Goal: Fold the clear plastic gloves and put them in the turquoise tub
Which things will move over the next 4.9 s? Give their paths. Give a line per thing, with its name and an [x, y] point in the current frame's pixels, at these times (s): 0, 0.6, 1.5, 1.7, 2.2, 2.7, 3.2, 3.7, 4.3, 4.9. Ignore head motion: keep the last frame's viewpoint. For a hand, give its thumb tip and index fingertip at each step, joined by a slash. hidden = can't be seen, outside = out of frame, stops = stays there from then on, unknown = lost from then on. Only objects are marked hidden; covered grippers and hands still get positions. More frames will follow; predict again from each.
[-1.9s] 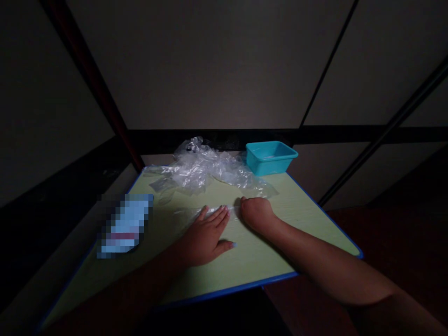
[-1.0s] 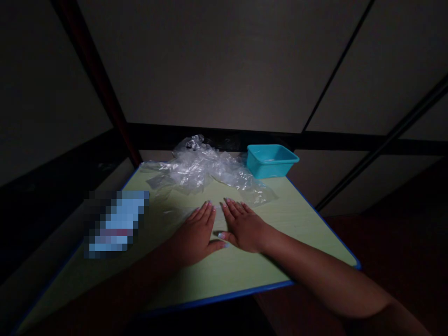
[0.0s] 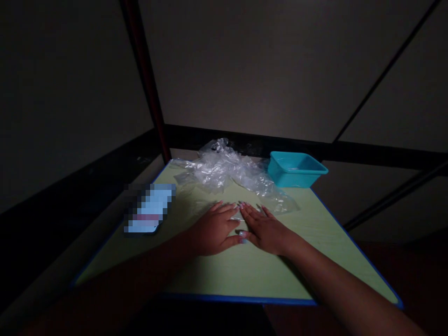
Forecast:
clear plastic glove: [238, 215] [232, 213] [230, 209] [228, 208] [230, 213] [233, 214] [231, 214] [236, 216] [227, 215] [236, 214]
left hand: [244, 241]/[240, 224] [232, 232]/[234, 223] [225, 206]/[220, 210] [216, 194]/[210, 197] [229, 214]/[236, 194] [216, 222]/[232, 206] [220, 226]/[232, 205] [241, 234]/[238, 206] [235, 227]/[217, 202] [233, 229]/[231, 206]
right hand: [240, 235]/[239, 209] [244, 241]/[235, 224] [234, 252]/[231, 216] [235, 251]/[231, 216] [236, 251]/[231, 218] [239, 253]/[230, 220] [239, 230]/[233, 204] [238, 231]/[234, 208] [235, 231]/[231, 207] [250, 211]/[244, 204]

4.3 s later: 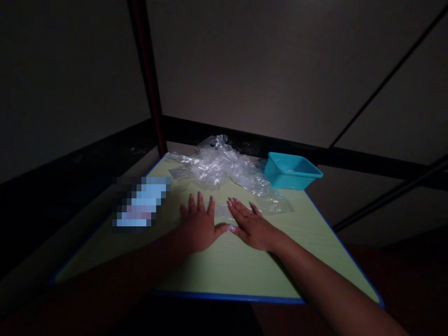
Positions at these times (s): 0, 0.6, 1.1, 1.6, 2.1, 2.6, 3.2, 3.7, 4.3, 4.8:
clear plastic glove: [222, 213] [231, 212] [231, 213] [225, 216] [229, 218] [223, 218] [218, 215] [216, 214] [212, 215] [217, 217]
left hand: [230, 225]/[213, 198] [227, 226]/[227, 203] [226, 231]/[231, 210] [214, 194]/[213, 194] [211, 206]/[204, 203] [214, 213]/[210, 204] [216, 216]/[204, 209] [214, 205]/[203, 210] [203, 195]/[194, 200] [214, 210]/[208, 207]
right hand: [230, 229]/[227, 204] [245, 210]/[240, 202] [246, 213]/[250, 210] [248, 214]/[253, 215] [251, 214]/[255, 214] [232, 228]/[229, 218] [228, 243]/[219, 216] [228, 243]/[219, 216] unknown

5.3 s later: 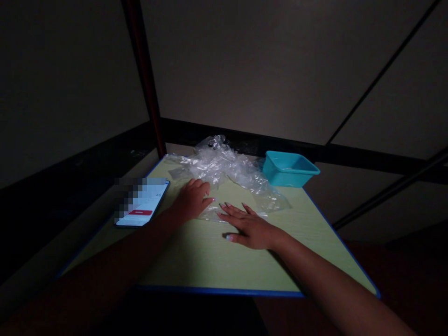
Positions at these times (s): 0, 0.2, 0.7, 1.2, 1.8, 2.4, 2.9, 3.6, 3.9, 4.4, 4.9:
left hand: [212, 199]/[207, 198] [212, 204]/[209, 203] [210, 206]/[205, 209] [205, 199]/[198, 203] [209, 200]/[208, 202] [208, 206]/[209, 202] [209, 209]/[206, 206] [210, 204]/[208, 206] [210, 204]/[201, 208] [210, 201]/[200, 207] [199, 196]/[192, 204]

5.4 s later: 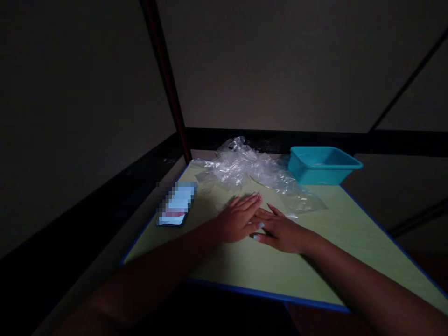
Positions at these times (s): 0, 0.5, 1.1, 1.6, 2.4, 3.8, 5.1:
clear plastic glove: [256, 228] [250, 220] [253, 215] [259, 215] [259, 216] [264, 208] [262, 211]
left hand: [259, 222]/[262, 201] [254, 218]/[248, 198] [245, 203]/[247, 195] [245, 218]/[248, 217] [247, 219]/[249, 218] [256, 228]/[258, 224] [256, 226]/[262, 225]

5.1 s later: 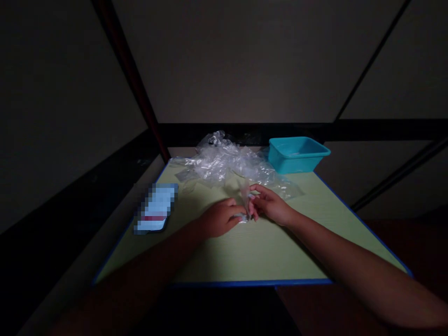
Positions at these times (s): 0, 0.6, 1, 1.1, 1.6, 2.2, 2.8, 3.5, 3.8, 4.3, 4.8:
clear plastic glove: [245, 203] [235, 204] [230, 208] [229, 209] [231, 213] [227, 215] [226, 216] [237, 210] [239, 212] [241, 215] [247, 212]
left hand: [240, 219]/[247, 217] [238, 212]/[234, 208] [224, 180]/[228, 190] [230, 185]/[229, 191] [226, 204]/[231, 197] [225, 212]/[228, 200] [226, 209]/[224, 196] [241, 223]/[234, 199] unknown
right hand: [248, 197]/[247, 194] [244, 205]/[242, 199] [241, 214]/[235, 200] [242, 216]/[233, 198] [247, 207]/[245, 208] [242, 233]/[229, 204] [240, 240]/[226, 216] [245, 210]/[240, 201] [247, 200]/[247, 199] [244, 206]/[249, 211] [252, 207]/[258, 207]

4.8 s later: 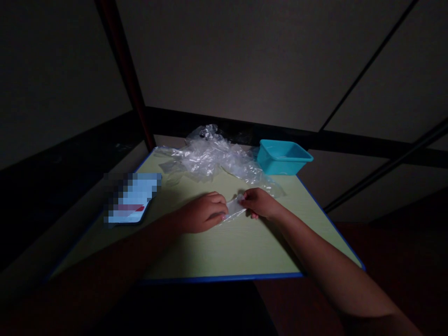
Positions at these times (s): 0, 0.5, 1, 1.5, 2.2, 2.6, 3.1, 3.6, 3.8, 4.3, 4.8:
clear plastic glove: [232, 209] [232, 207] [225, 213] [219, 211] [218, 211] [218, 209] [218, 209] [219, 209] [217, 209] [211, 209] hidden
left hand: [225, 217]/[231, 216] [219, 217]/[234, 220] [212, 213]/[225, 208] [212, 203]/[217, 198] [217, 205]/[216, 199] [214, 201]/[217, 198] [210, 203]/[213, 195] [214, 199]/[217, 182] [210, 204]/[214, 185] [202, 179]/[207, 168] [237, 229]/[248, 206]
right hand: [237, 204]/[244, 204] [233, 198]/[241, 201] [229, 205]/[231, 202] [229, 218]/[221, 194] [226, 242]/[218, 201] [229, 259]/[216, 215] [226, 259]/[214, 212] [222, 251]/[211, 212] [223, 252]/[209, 215] [214, 237]/[207, 197] [212, 237]/[206, 203]

